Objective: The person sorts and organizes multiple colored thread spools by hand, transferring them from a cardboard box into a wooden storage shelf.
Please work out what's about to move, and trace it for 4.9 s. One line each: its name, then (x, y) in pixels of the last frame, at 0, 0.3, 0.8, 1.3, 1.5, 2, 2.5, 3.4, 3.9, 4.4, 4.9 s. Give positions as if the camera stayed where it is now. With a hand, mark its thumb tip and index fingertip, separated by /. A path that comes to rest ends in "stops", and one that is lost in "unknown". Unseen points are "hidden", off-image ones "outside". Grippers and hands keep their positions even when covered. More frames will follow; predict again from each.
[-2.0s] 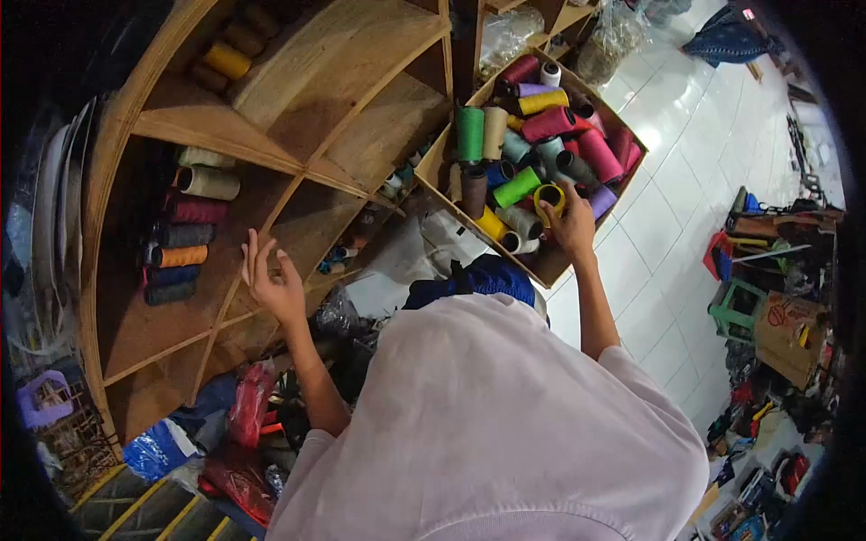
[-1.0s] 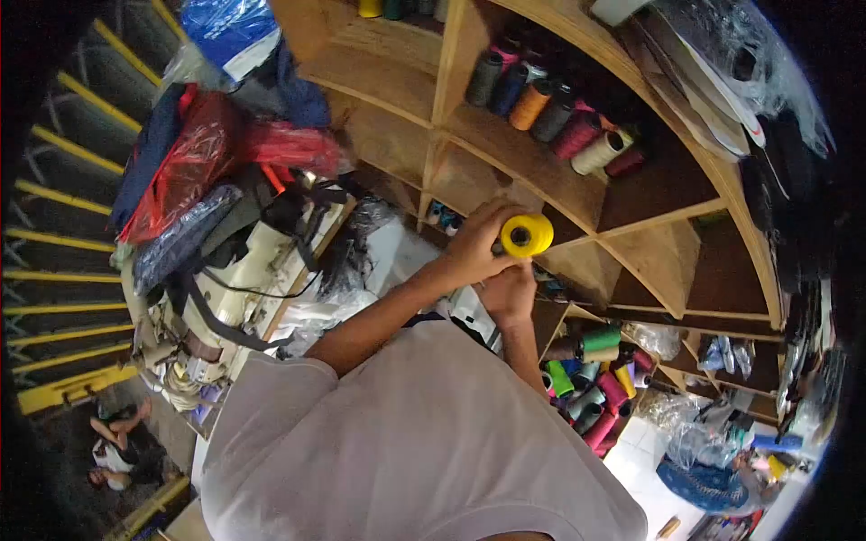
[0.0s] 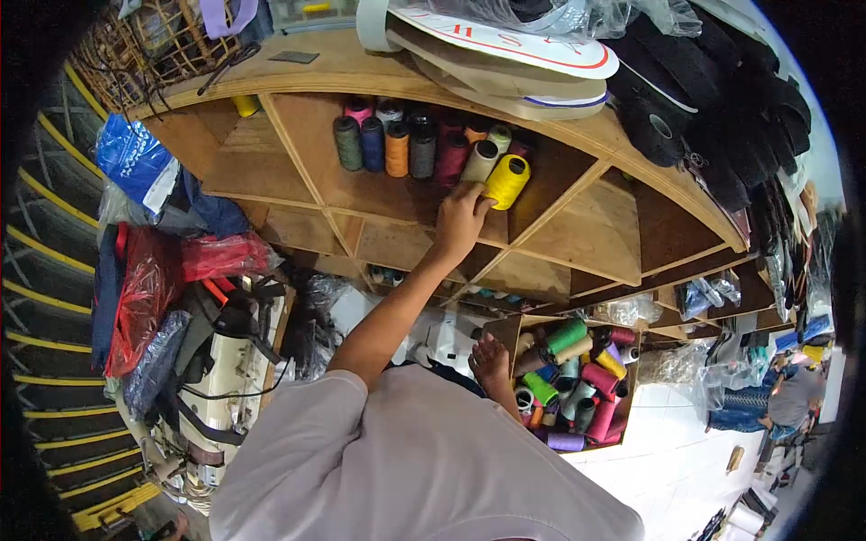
left hand: (494, 200)/(484, 191) (487, 195)/(484, 190) (503, 148)/(493, 126) (494, 162)/(499, 142) (495, 166)/(496, 140) (444, 220)/(445, 215) (506, 150)/(518, 140) (401, 286)/(409, 281) (428, 253)/(436, 248) (425, 283)/(433, 279) (410, 294)/(416, 290)
right hand: (497, 341)/(488, 335) (501, 335)/(492, 330) (469, 326)/(465, 320) (475, 217)/(493, 195) (474, 217)/(491, 196) (464, 199)/(480, 200) (460, 235)/(468, 232) (473, 224)/(496, 174) (458, 234)/(468, 202) (472, 234)/(495, 212) (460, 236)/(498, 216)

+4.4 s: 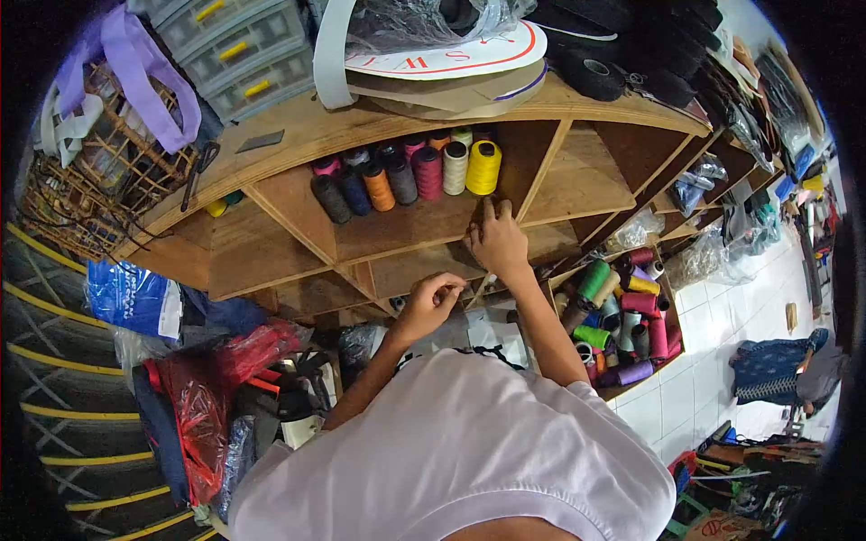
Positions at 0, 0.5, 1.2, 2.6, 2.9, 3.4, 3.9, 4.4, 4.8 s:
blue thread spool: hidden hidden hidden (586, 308) (611, 319) (632, 330) (648, 373) (642, 355) (636, 357)
left hand: (456, 291)/(461, 285) (445, 307)/(448, 301) (397, 308)/(402, 308) (583, 351)/(583, 347) (581, 376)/(584, 359) (578, 377)/(574, 355) (590, 361)/(585, 356) (609, 345)/(625, 327) (603, 347)/(618, 332)
right hand: (476, 230)/(486, 202) (466, 236)/(490, 205) (464, 367)/(469, 333) (591, 319)/(599, 316) (622, 323)/(621, 334) (648, 332)/(641, 338) (658, 351)/(657, 344) (634, 357)/(657, 337) (631, 345)/(651, 325)

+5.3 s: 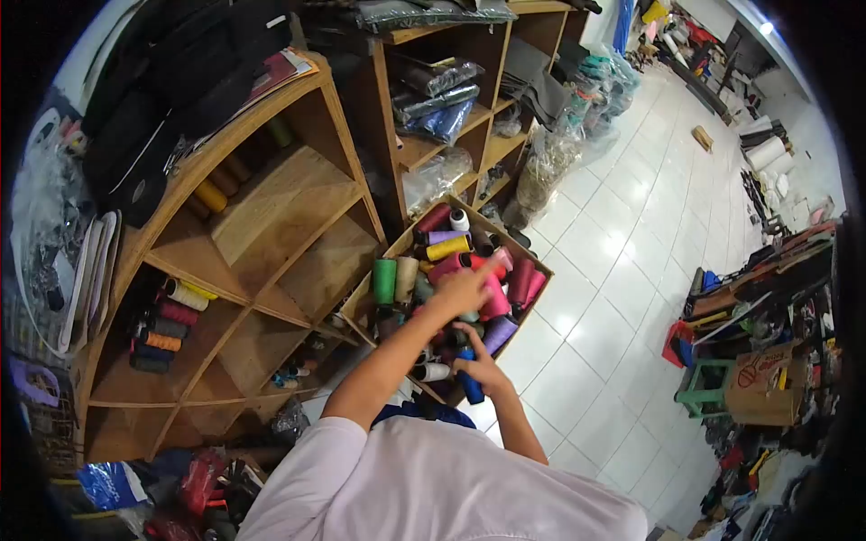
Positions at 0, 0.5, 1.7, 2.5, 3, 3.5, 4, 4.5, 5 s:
blue thread spool: (468, 375) (463, 391) (287, 433) (265, 408) (241, 395) (238, 386) (235, 377) (243, 357) (183, 350)
dark green thread spool: (461, 337) (449, 360) (264, 412) (233, 373) (217, 367) (192, 373) (164, 373) (162, 366) (164, 362)
pink thread spool: (492, 296) (480, 294) (167, 381) (155, 383) (153, 376) stops
left hand: (492, 290)/(493, 260) (488, 323)/(485, 305) (183, 389)/(164, 395) (176, 395)/(173, 393) (174, 384)/(167, 379) (203, 385)/(199, 377) (171, 372)/(157, 378) (176, 372)/(164, 381) (176, 372)/(171, 382)
right hand: (451, 366)/(457, 324) (445, 385)/(449, 342) (287, 434)/(256, 406) (267, 406)/(230, 385) (253, 400)/(218, 389) (232, 391)/(205, 400) (226, 372)/(213, 366) (246, 347)/(248, 358) (192, 367)/(189, 344)

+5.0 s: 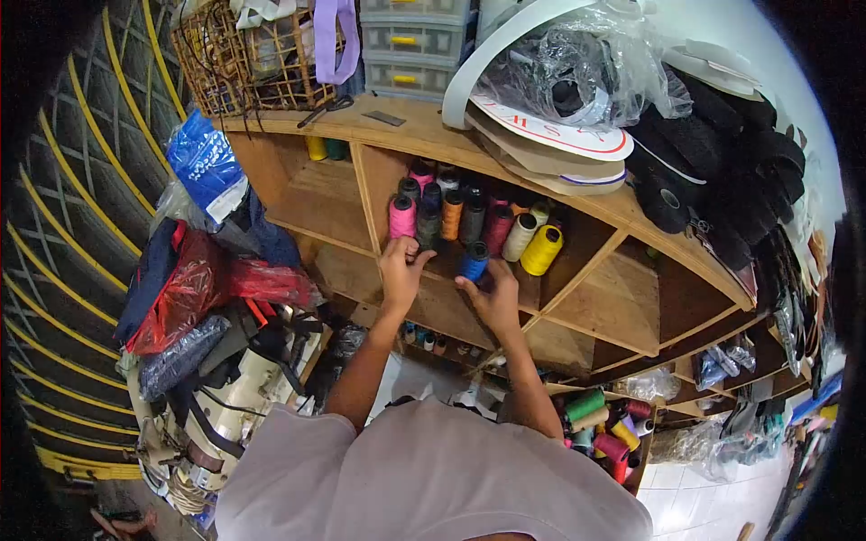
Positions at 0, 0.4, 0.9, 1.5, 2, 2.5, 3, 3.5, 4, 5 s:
blue thread spool: (474, 262) (452, 237) stops
left hand: (429, 252)/(415, 249) (423, 252)/(413, 248) (425, 251)/(412, 247) (409, 253)/(407, 256) (401, 253)/(407, 257) (403, 259)/(406, 260) (405, 263)/(410, 263) (410, 269)/(412, 261) (496, 464)/(502, 459) (517, 490)/(525, 484)
right hand: (461, 280)/(481, 266) (444, 255)/(464, 245) (445, 255)/(466, 247) (445, 257)/(466, 248) (444, 261)/(468, 251) (443, 261)/(464, 253) (460, 407)/(481, 390) (561, 495)/(566, 491) (545, 489)/(546, 483) (588, 497)/(594, 496)

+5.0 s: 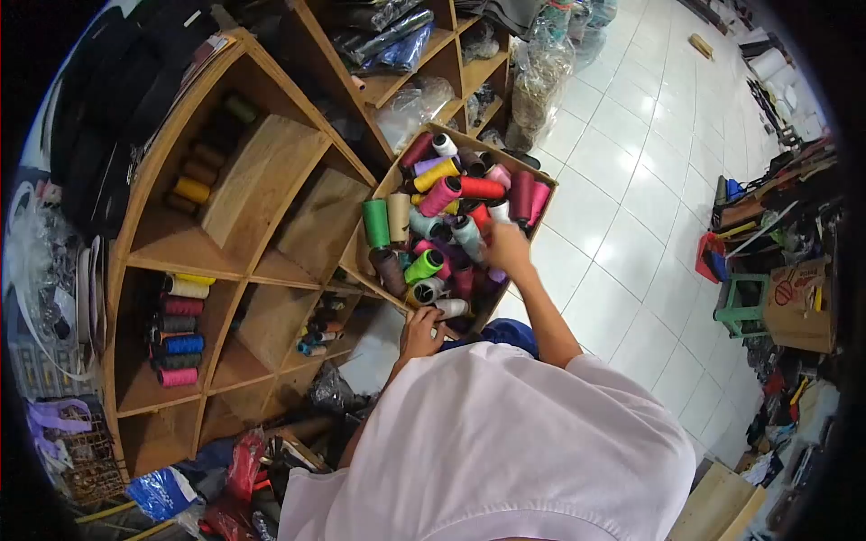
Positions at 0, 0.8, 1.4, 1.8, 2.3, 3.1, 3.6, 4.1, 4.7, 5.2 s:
red thread spool: (480, 218) (480, 218) (494, 227) (505, 234) (527, 269) (529, 259) (369, 287) (300, 345) (201, 313) (195, 314)
dark brown thread spool: (472, 161) (472, 161) (472, 161) (472, 161) (469, 160) (454, 190) (237, 360) (197, 334) (184, 336) (187, 331)
left hand: (443, 324)/(442, 312) (443, 326)/(447, 321) (458, 268)/(457, 260) (481, 203)/(476, 182) (492, 170)/(473, 152) (448, 224)/(446, 211) (255, 357)/(241, 340) (212, 336)/(203, 347) (200, 343)/(193, 350) (203, 338)/(201, 345)
right hand: (484, 247)/(487, 237) (487, 218)/(476, 198) (480, 227)/(477, 218) (514, 240)/(526, 238) (545, 273)/(545, 264) (541, 277)/(524, 271) (376, 313)/(366, 296) (301, 371)/(293, 345) (208, 331)/(194, 308) (205, 331)/(198, 311)

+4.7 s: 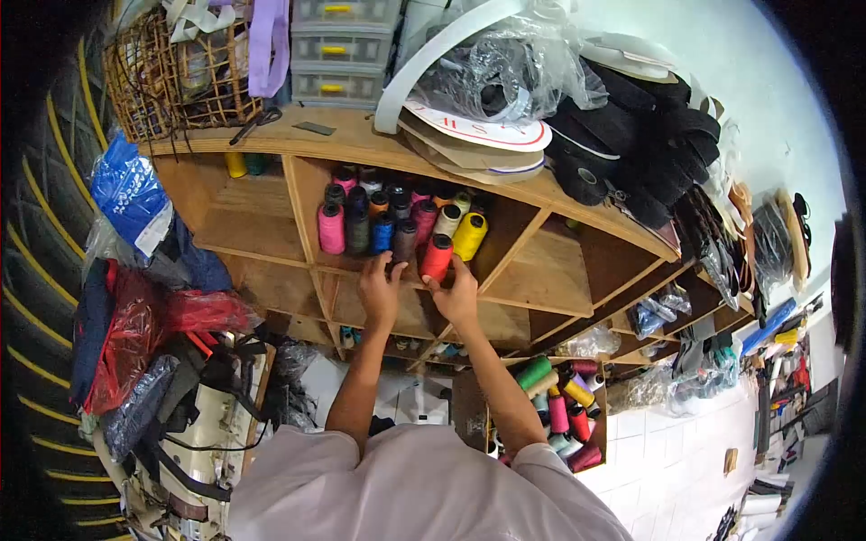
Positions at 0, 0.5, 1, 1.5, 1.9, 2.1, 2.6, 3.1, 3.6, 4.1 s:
left hand: (402, 262)/(388, 253) (402, 262)/(390, 258) (402, 263)/(391, 259) (398, 274)/(393, 266) (389, 285)/(393, 267) (388, 287)/(393, 267) (386, 292)/(395, 270) (414, 340)/(425, 325) (518, 435)/(525, 432) (568, 391)/(576, 387)
right hand: (426, 275)/(446, 253) (418, 267)/(436, 253) (421, 265)/(440, 253) (418, 267)/(440, 258) (415, 267)/(439, 260) (415, 268)/(439, 259) (412, 378)/(428, 351) (520, 461)/(526, 456) (591, 441)/(597, 439) (588, 409)/(600, 405)

